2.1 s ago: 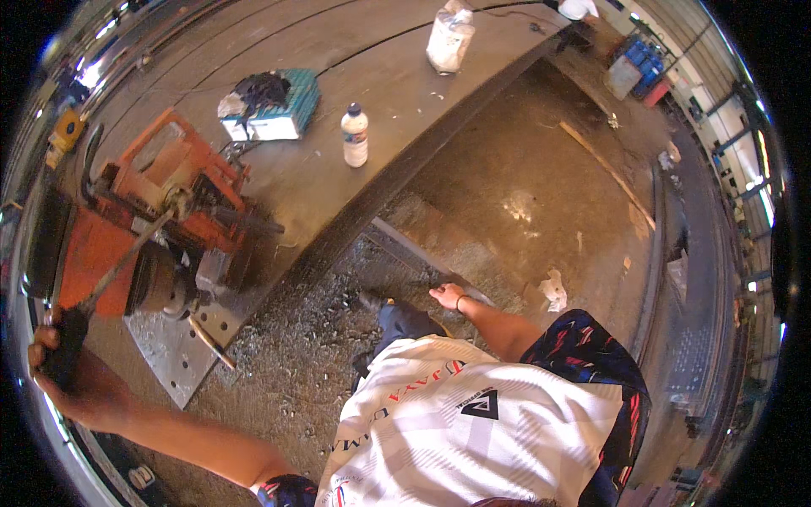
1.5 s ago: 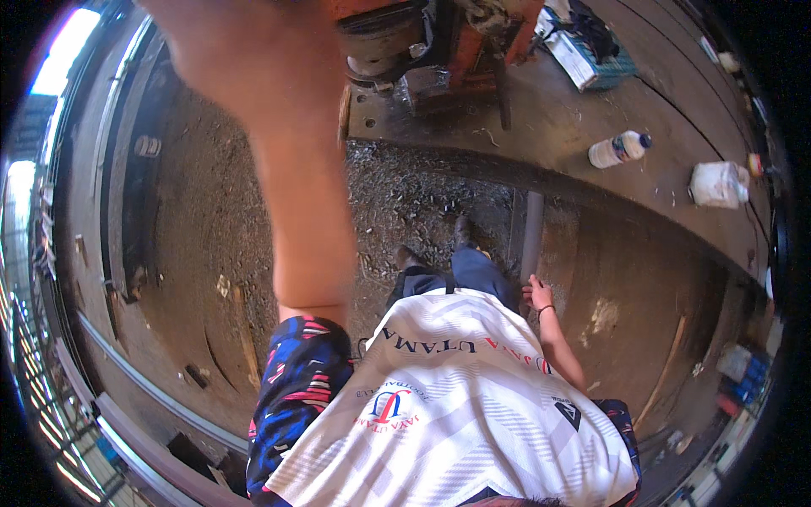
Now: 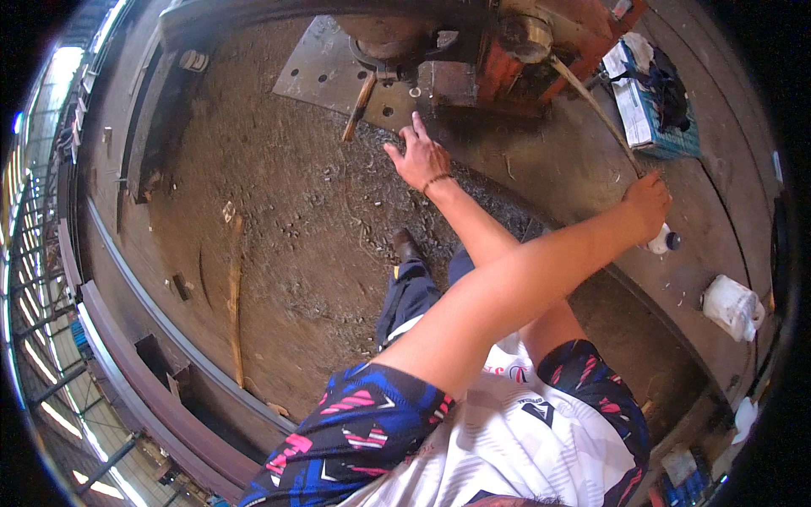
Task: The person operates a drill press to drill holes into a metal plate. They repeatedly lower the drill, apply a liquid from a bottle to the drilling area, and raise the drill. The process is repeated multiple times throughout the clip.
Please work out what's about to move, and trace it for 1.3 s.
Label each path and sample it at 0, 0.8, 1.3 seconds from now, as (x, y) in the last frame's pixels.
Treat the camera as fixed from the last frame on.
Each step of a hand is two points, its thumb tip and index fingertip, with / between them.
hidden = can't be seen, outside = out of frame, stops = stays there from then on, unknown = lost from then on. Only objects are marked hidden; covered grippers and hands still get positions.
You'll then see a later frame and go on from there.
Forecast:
metal drill feed handle with black grip: (564, 72) (565, 85) (544, 73)
left hand: (651, 227)/(667, 199) (648, 235)/(666, 208) (668, 213)/(665, 206)
right hand: (390, 150)/(406, 135) (407, 168)/(418, 161) (635, 96)/(633, 91)

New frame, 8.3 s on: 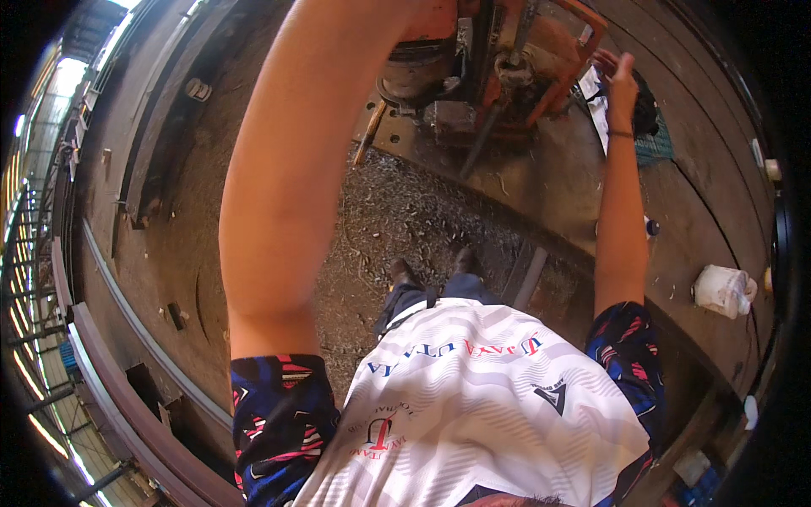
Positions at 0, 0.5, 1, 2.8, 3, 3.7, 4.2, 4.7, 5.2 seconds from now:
metal drill feed handle with black grip: hidden (400, 58) (383, 68) (574, 46) (477, 25) (394, 72) (428, 28) (426, 33) (431, 37)
plastic bottle of milky liquid with blue cap: (649, 228) (649, 228) (649, 228) (645, 235) (632, 263) (377, 340) (419, 324) (449, 304) (453, 294)
right hand: (629, 58)/(601, 54) (580, 247)/(563, 246) (526, 302)/(521, 311) (603, 212)/(619, 216) (597, 222)/(608, 222) (428, 280)/(431, 272) (423, 274)/(426, 268) (437, 278)/(433, 266) (439, 269)/(430, 264)

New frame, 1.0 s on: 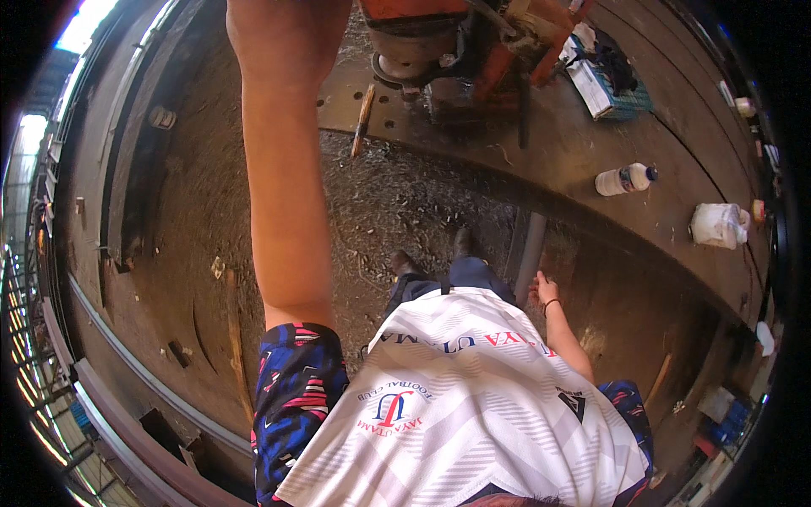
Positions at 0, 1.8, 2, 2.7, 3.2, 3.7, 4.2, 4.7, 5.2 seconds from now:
metal drill feed handle with black grip: (488, 15) (618, 18) outside (484, 24) outside (459, 1) (463, 5) outside (438, 4)
plastic bottle of milky liquid with blue cap: (625, 180) (693, 179) (697, 213) (456, 279) (463, 270) (470, 253) (468, 248) (507, 236) (594, 252)
right hand: (536, 270)/(532, 280) (598, 171)/(613, 173) (595, 181)/(604, 179) (451, 260)/(450, 253) (444, 256)/(444, 250) (460, 256)/(452, 246) (461, 247)/(449, 244) (498, 245)/(489, 229) (550, 226)/(538, 224)

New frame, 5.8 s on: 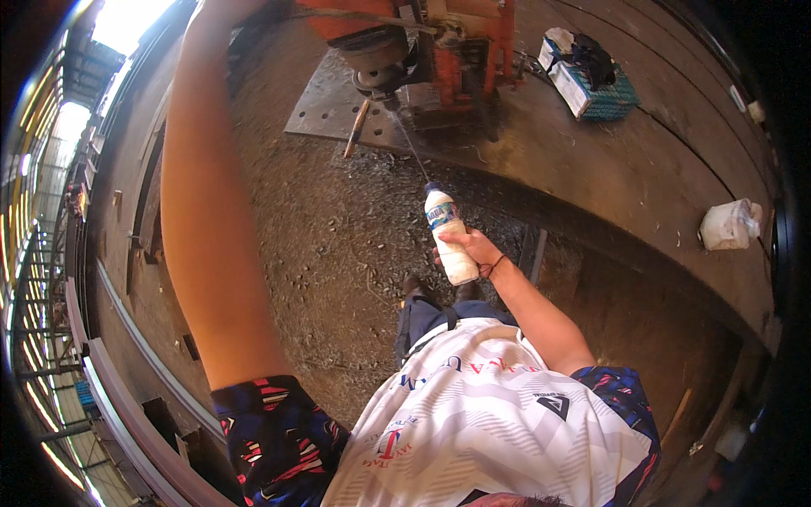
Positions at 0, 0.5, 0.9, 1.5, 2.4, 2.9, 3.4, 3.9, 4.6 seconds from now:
metal drill feed handle with black grip: (374, 18) (376, 18) (376, 17) (373, 18) (357, 19) (333, 23) (325, 31) (321, 27) (317, 27)
plastic bottle of milky liquid with blue cap: (450, 234) (447, 237) (444, 236) (446, 244) (432, 243) (418, 242) (421, 250) stops
right hand: (443, 236)/(440, 236) (439, 237)/(437, 238) (440, 242)/(435, 235) (440, 244)/(435, 244) (426, 243)/(423, 245) (411, 245)/(411, 242) (415, 251)/(413, 250) stops

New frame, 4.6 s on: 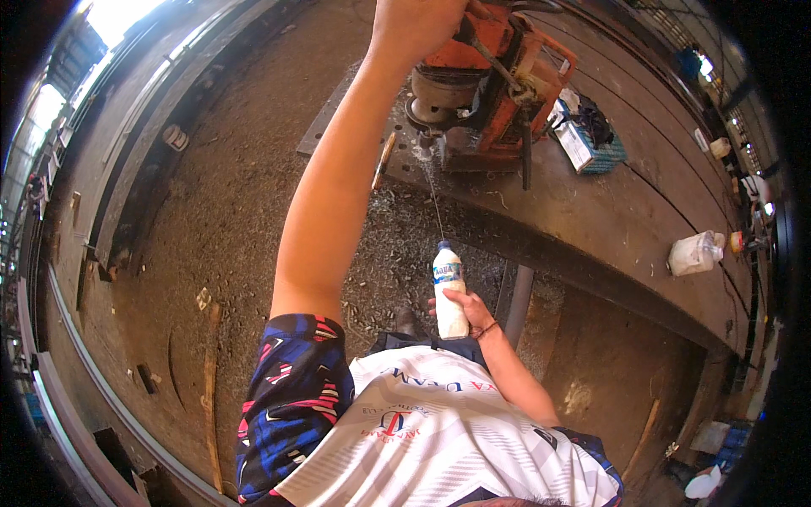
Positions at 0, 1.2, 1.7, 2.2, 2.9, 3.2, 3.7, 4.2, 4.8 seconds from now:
metal drill feed handle with black grip: (494, 61) (497, 68) (498, 65) (546, 67) (520, 61) (498, 63) (497, 59) (499, 65) (500, 66)
left hand: outside outside outside (651, 11)/(645, 6) outside outside outside outside outside

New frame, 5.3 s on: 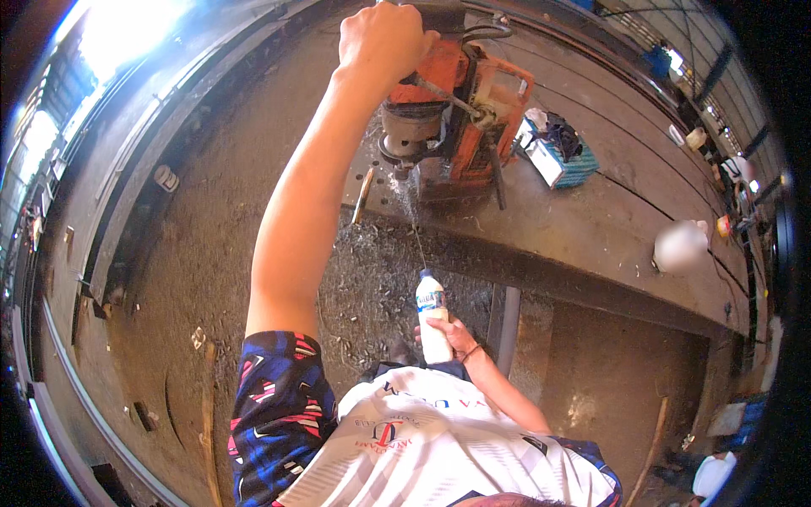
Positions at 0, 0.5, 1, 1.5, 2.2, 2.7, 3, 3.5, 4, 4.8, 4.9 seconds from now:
metal drill feed handle with black grip: (441, 94) (442, 95) (443, 98) (425, 99) (425, 99) (421, 98) (412, 99) (427, 101) (442, 99) (455, 100) (449, 101)
plastic bottle of milky liquid with blue cap: (433, 317) (435, 321) (458, 322) (480, 319) (485, 313) (488, 308) (533, 258) (553, 218) (546, 216) stops
short wooden stick: (362, 194) (362, 194) (362, 194) (362, 194) (362, 194) (362, 194) (362, 194) (362, 194) (362, 194) (394, 239) (425, 263)
left hand: (434, 36)/(403, 35) (436, 58)/(397, 53) (440, 64)/(381, 75) (407, 34)/(354, 58) (385, 49)/(336, 58) (381, 48)/(334, 55) (379, 47)/(328, 58) (387, 47)/(344, 53) (430, 59)/(391, 66) (429, 49)/(391, 49) (423, 47)/(388, 48)
right hand: (429, 321)/(423, 317) (433, 320)/(426, 319) (443, 325)/(438, 318) (456, 319)/(448, 320) (460, 315)/(452, 316) (461, 316)/(454, 307) (487, 275)/(500, 250) (521, 222)/(540, 213) (432, 273)/(436, 269) (396, 262)/(390, 259) (430, 289)/(425, 285)

